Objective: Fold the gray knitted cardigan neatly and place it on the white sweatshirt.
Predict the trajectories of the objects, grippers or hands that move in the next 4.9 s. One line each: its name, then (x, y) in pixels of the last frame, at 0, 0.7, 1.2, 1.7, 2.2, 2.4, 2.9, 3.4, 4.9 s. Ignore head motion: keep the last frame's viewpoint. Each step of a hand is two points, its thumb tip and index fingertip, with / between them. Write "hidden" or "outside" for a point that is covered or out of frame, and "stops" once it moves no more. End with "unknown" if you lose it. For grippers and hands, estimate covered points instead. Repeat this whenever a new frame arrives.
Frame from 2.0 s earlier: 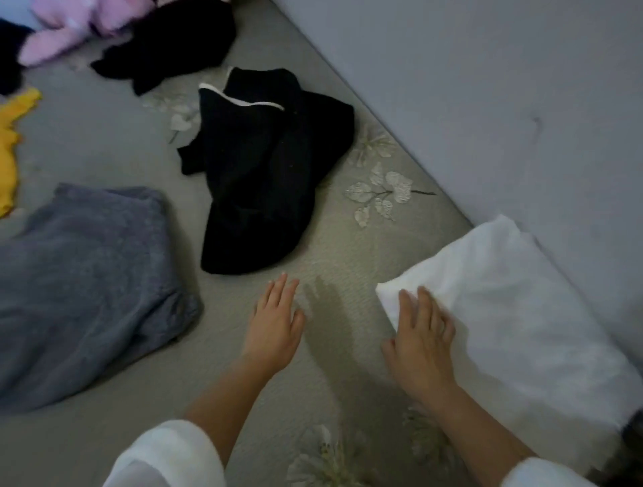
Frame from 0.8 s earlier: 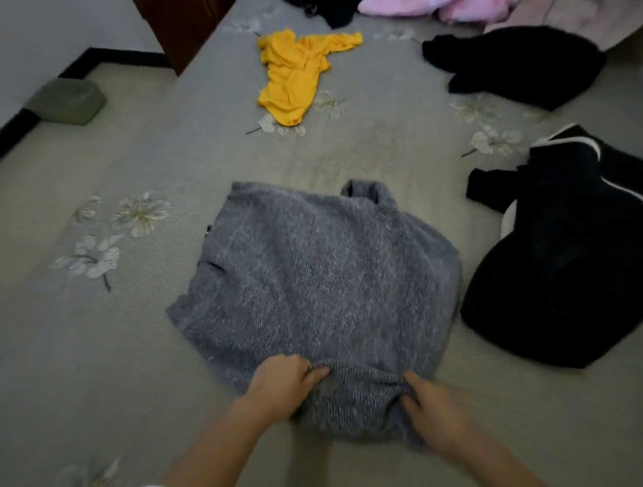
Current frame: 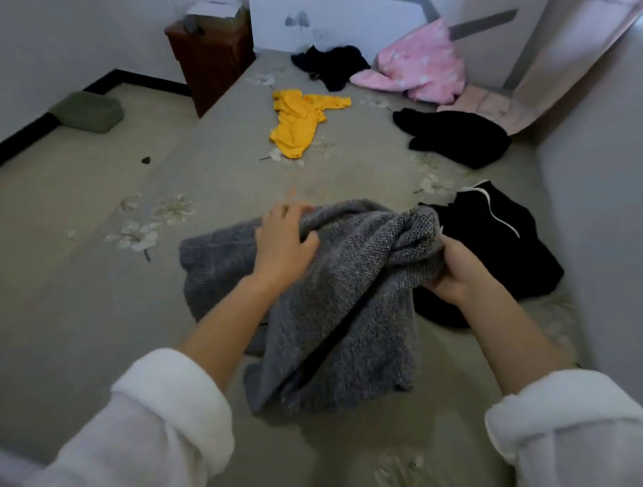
gray knitted cardigan: (327, 296) (337, 326) (341, 325) (348, 322) (347, 319) (348, 323) (356, 375) (335, 384) (314, 246)
left hand: (312, 230)/(311, 211) (307, 362)/(298, 346) (346, 349)/(350, 351) (339, 371)/(329, 355) (347, 405)/(361, 400) (347, 374)/(328, 351) (331, 445)/(344, 451) outside (80, 20)/(143, 81)
right hand: (421, 233)/(403, 236) (379, 344)/(371, 302) (423, 257)/(413, 265) (412, 342)/(408, 310) (429, 307)/(421, 302) (436, 339)/(439, 337) (483, 476)/(457, 470) (394, 377)/(396, 371) (478, 107)/(466, 119)

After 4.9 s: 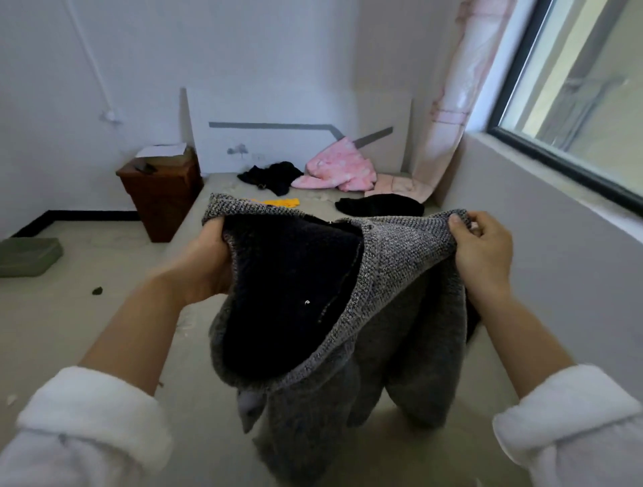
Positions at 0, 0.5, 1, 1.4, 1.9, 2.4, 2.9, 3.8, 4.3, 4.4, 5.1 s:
gray knitted cardigan: (352, 311) (318, 219) (328, 345) (319, 401) (311, 414) (315, 416) (316, 404) (304, 354) (307, 369) (306, 367) (308, 373)
right hand: (451, 215)/(448, 220) (398, 147)/(396, 152) (406, 327)/(410, 326) (421, 469)/(426, 462) (378, 457)/(385, 449) (404, 436)/(398, 412) (356, 370)/(361, 372) (366, 299)/(365, 305) (341, 325)/(348, 321) (343, 322)/(346, 322) (386, 334)/(390, 327)

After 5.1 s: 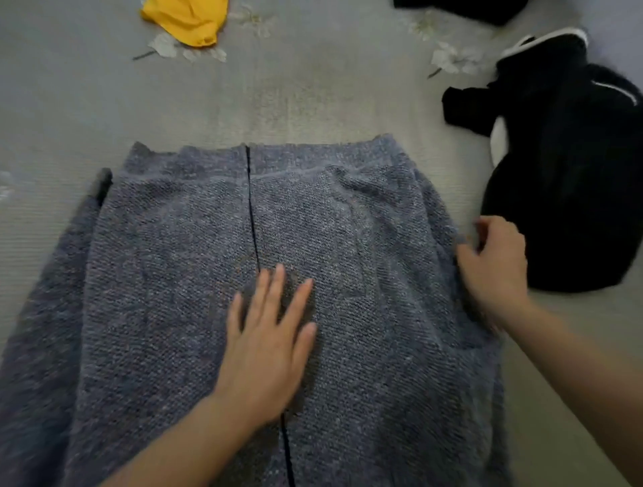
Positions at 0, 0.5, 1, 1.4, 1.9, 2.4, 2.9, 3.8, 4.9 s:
gray knitted cardigan: (271, 331) (298, 415) (347, 420) (388, 426) (383, 424) (413, 430) (420, 453) (289, 430) (282, 406)
left hand: (313, 324)/(309, 275) (405, 393)/(375, 338) outside/(523, 462) outside/(547, 450) outside/(546, 424) outside/(557, 448) outside/(591, 470) (226, 397)/(237, 386) outside
right hand: (462, 246)/(471, 229) outside outside outside (605, 368)/(586, 364) outside outside (344, 480)/(346, 414) outside/(168, 387)

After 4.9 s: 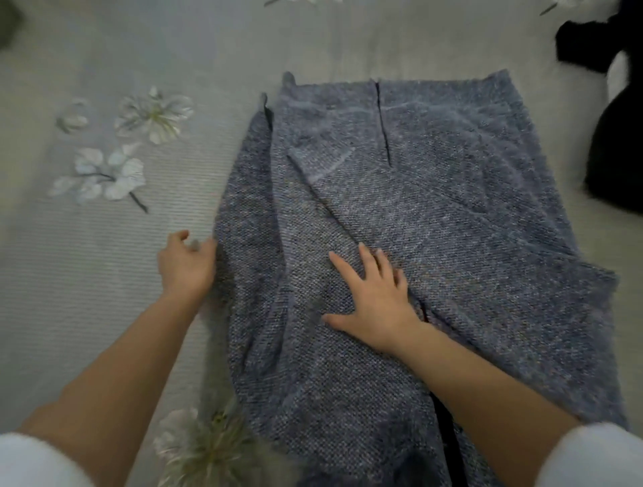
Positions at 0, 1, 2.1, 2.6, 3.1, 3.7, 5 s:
gray knitted cardigan: (412, 271) (401, 287) (411, 280) (418, 283) (439, 317) (466, 353) (450, 274)
left hand: (212, 238)/(187, 234) (43, 281)/(66, 288) (379, 372)/(377, 338) (374, 324)/(353, 273) (351, 480)/(345, 446) outside (399, 290)/(384, 227)
right hand: (320, 314)/(330, 248) (332, 327)/(333, 268) (490, 237)/(494, 231) (469, 276)/(469, 236) outside/(579, 482) outside (542, 236)/(542, 261)

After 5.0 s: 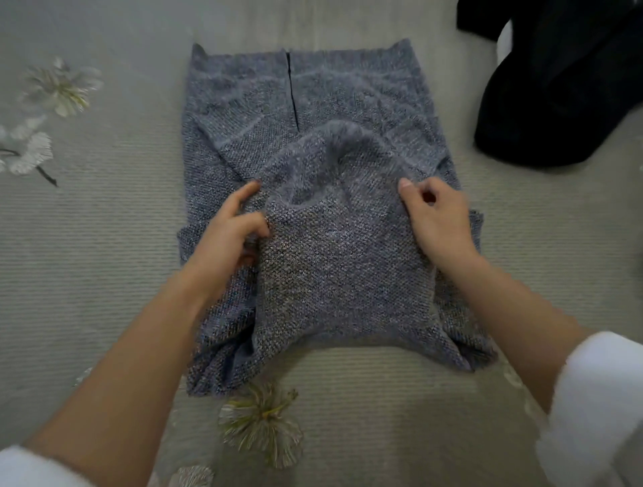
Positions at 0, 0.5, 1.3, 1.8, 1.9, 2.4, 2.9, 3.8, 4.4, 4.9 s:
gray knitted cardigan: (327, 216) (327, 209) (329, 201) (335, 241) (337, 277) (341, 325) (332, 316) (334, 309) (336, 299) (331, 284)
left hand: (273, 229)/(267, 178) (316, 246)/(309, 194) (276, 334)/(308, 288) (274, 418)/(305, 401) outside (259, 396)/(265, 374) (260, 223)/(250, 207) (318, 236)/(304, 197) (233, 255)/(168, 235) (205, 293)/(182, 259)
right hand: (401, 177)/(408, 201) (360, 232)/(360, 194) (388, 336)/(377, 286) (440, 398)/(427, 395) (460, 462)/(454, 471) (461, 382)/(469, 367) (399, 201)/(404, 201) (353, 233)/(361, 193) (422, 250)/(456, 239) (448, 264)/(455, 261)

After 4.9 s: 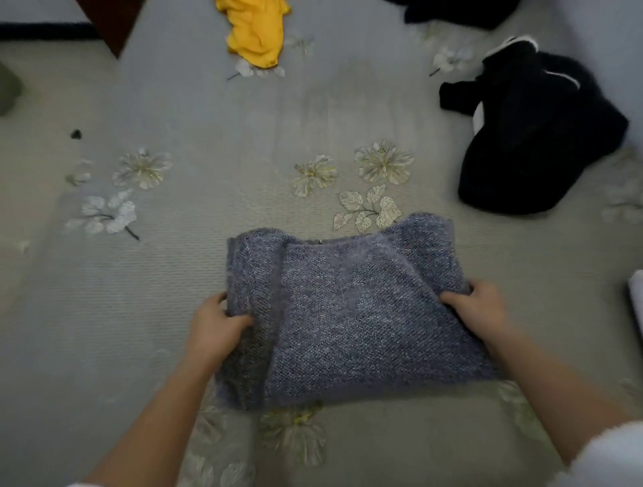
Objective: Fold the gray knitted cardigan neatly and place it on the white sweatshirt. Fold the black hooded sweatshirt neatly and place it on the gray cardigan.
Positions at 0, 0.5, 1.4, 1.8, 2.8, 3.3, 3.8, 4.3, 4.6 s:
gray knitted cardigan: (347, 316) (414, 344) outside (609, 357) outside stops
black hoodie with white trim: (537, 129) (537, 129) (537, 129) (537, 129) (537, 129) (537, 129) (532, 151) (515, 231) (556, 210)
left hand: (254, 320)/(236, 294) (387, 338)/(376, 297) outside outside (605, 278)/(592, 248) (472, 202)/(462, 173) (486, 206)/(475, 208) (489, 304)/(487, 314) (567, 217)/(545, 232)
right hand: (436, 295)/(442, 293) (576, 418)/(590, 409) outside outside outside (545, 216)/(559, 190) (531, 218)/(527, 217) (530, 319)/(524, 318) (617, 257)/(623, 267)

